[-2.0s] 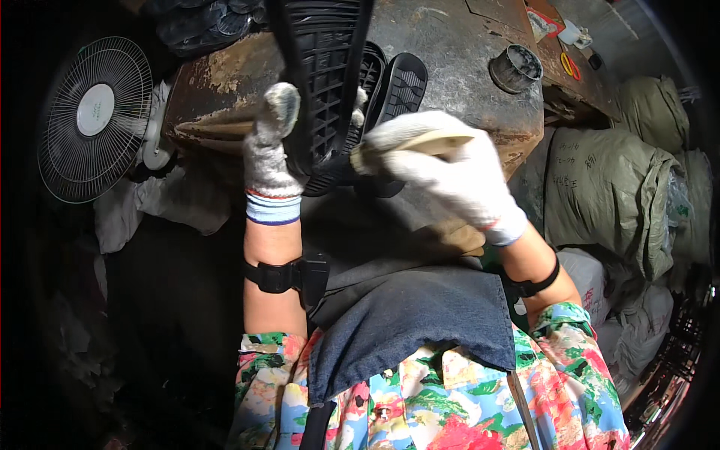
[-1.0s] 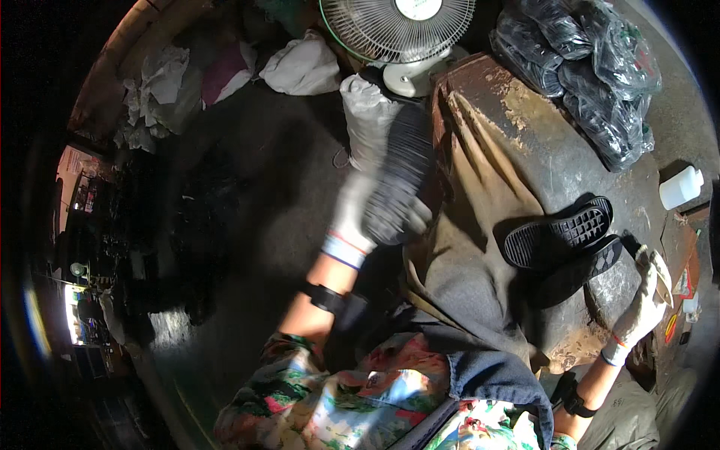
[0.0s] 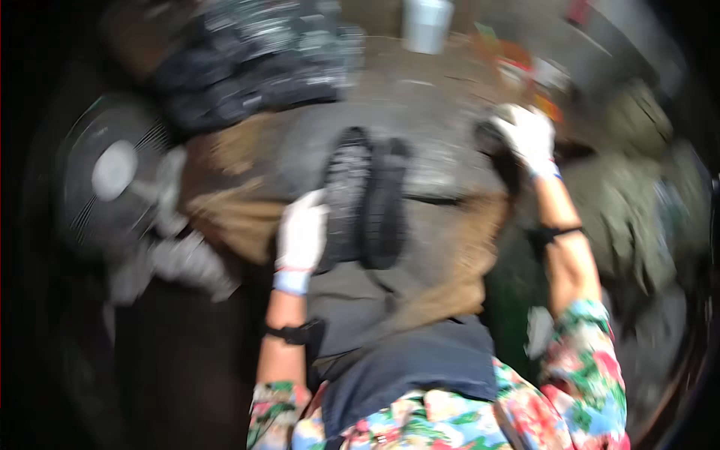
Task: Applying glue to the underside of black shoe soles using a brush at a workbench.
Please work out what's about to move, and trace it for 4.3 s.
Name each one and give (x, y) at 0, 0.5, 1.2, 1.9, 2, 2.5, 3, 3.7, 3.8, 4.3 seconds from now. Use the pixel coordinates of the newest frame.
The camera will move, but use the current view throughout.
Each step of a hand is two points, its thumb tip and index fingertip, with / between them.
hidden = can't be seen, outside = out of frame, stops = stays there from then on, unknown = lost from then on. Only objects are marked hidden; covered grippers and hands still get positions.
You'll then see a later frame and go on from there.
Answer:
wooden-handled glue brush: (512, 117) (517, 123) (539, 108) (423, 131) (417, 166) (431, 255) (453, 163) (433, 136) (412, 148) (384, 192)
black rubber shoe sole: (341, 202) (328, 216) (318, 200) (384, 218) (388, 208) (381, 197) (380, 216) (378, 217) stops
left hand: (325, 206)/(325, 192) (335, 206)/(312, 185) (286, 219)/(306, 202) (334, 204)/(400, 205) (338, 200)/(402, 199) (364, 233)/(357, 184) (333, 210)/(384, 217) (330, 201)/(394, 197) (335, 201)/(398, 200) (331, 207)/(386, 196)
right hand: (504, 121)/(509, 115) (520, 106)/(511, 102) (539, 118)/(536, 94) (420, 130)/(411, 123) (407, 169)/(399, 157) (412, 268)/(407, 256) (441, 166)/(440, 161) (423, 134)/(424, 126) (401, 152)/(400, 143) (374, 201)/(365, 192)

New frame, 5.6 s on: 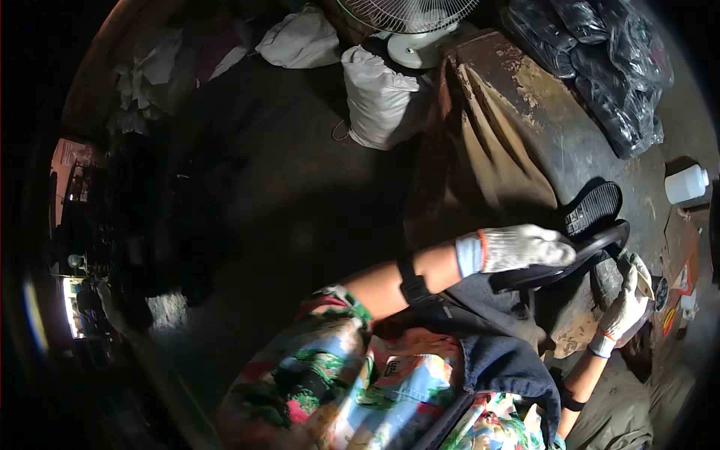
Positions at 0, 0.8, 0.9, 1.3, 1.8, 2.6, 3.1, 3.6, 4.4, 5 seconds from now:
wooden-handled glue brush: (638, 273) (666, 314) (672, 330) (662, 301) (679, 316) (658, 270) (610, 317) (659, 280) (646, 254) (621, 262)
black rubber shoe sole: (588, 214) (588, 214) (588, 221) (593, 175) (629, 197) (617, 267) (621, 239) (610, 262) (598, 263) (594, 251)
left hand: (565, 252)/(570, 260) (566, 193)/(574, 177) (575, 218)/(583, 195) (562, 182)/(571, 157) (608, 165)/(633, 210) (615, 229)/(625, 277) (620, 213)/(616, 232) (612, 235)/(606, 265) (597, 227)/(612, 270) (584, 220)/(609, 249)
right hand: (632, 268)/(634, 256) (665, 318)/(669, 308) (669, 325)/(674, 318) (659, 295)/(660, 295) (678, 318)/(680, 312) (660, 269)/(660, 258) (605, 313)/(611, 306) (653, 274)/(658, 271) (639, 251)/(643, 242) (612, 262)/(618, 250)

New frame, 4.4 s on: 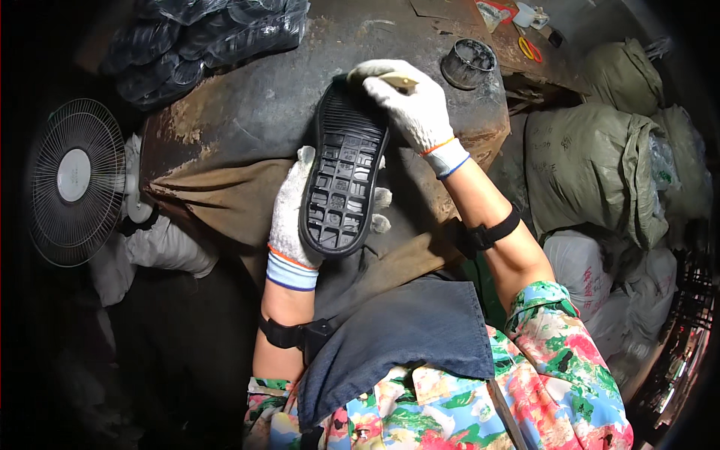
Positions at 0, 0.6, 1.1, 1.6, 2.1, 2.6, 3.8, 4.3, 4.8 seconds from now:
wooden-handled glue brush: (380, 80) (349, 140) (378, 229) (334, 182) (377, 90) (415, 84) (479, 54) (530, 60) (421, 21)
black rubber shoe sole: (344, 166) (332, 163) (264, 128) (302, 145) (329, 209) hidden hidden hidden hidden
black rubber shoe sole: (350, 152) (350, 152) (350, 152) (350, 152) (350, 152) (350, 152) (332, 111) (297, 112) (323, 104)
left hand: (302, 153)/(363, 148) (294, 162)/(337, 142) (209, 158)/(299, 123) (287, 153)/(298, 134) (301, 218)/(325, 206) (172, 274)/(159, 259) (361, 126)/(377, 88) (327, 111)/(295, 94) (269, 120)/(336, 97)
right hand: (369, 92)/(363, 79) (341, 154)/(330, 141) (374, 251)/(356, 239) (321, 198)/(319, 181) (374, 90)/(368, 80) (423, 94)/(409, 77) (476, 50)/(470, 46) (530, 58)/(521, 43) (435, 23)/(423, 9)

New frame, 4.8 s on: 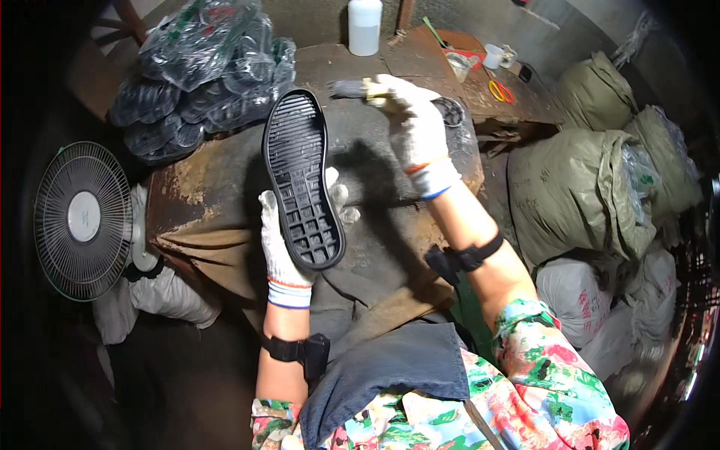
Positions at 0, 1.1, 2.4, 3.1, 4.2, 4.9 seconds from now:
wooden-handled glue brush: (380, 91) (361, 249) (368, 143) (330, 202) (332, 239) (357, 139)
black rubber shoe sole: (302, 180) (309, 193) (330, 226) (324, 235) (291, 212) (325, 228)
left hand: (258, 196)/(313, 170) (288, 211)/(302, 194) (299, 223)/(349, 206) (294, 231)/(333, 210) (266, 217)/(295, 211) (290, 230)/(335, 223)
right hand: (393, 91)/(381, 80) (354, 265)/(345, 252) (354, 146)/(352, 138) (326, 213)/(316, 205) (319, 249)/(319, 239) (343, 140)/(350, 133)

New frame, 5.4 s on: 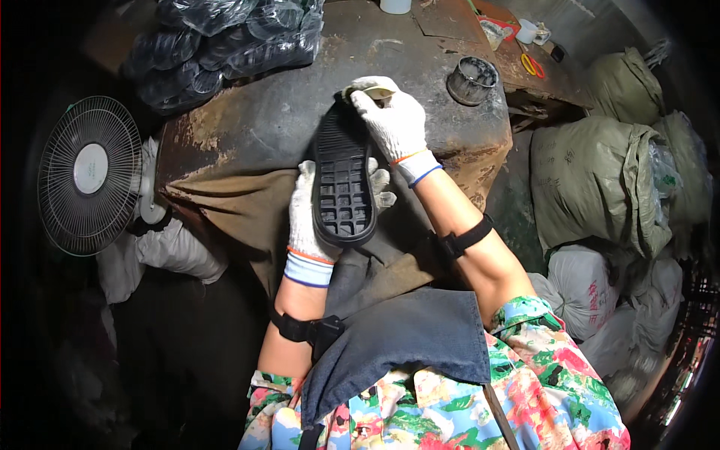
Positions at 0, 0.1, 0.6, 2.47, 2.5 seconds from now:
wooden-handled glue brush: (364, 94) (345, 109) (347, 132) (377, 110) (387, 106)
black rubber shoe sole: (343, 171) (341, 178) (336, 182) (172, 319) (163, 342)
left hand: (306, 166)/(360, 154) (306, 171)/(355, 156) (302, 177)/(351, 166) (167, 332)/(168, 301) (149, 358)/(143, 320)
right hand: (358, 98)/(365, 90) (341, 111)/(342, 101) (339, 142)/(331, 132) (383, 103)/(373, 97) (393, 99)/(382, 92)

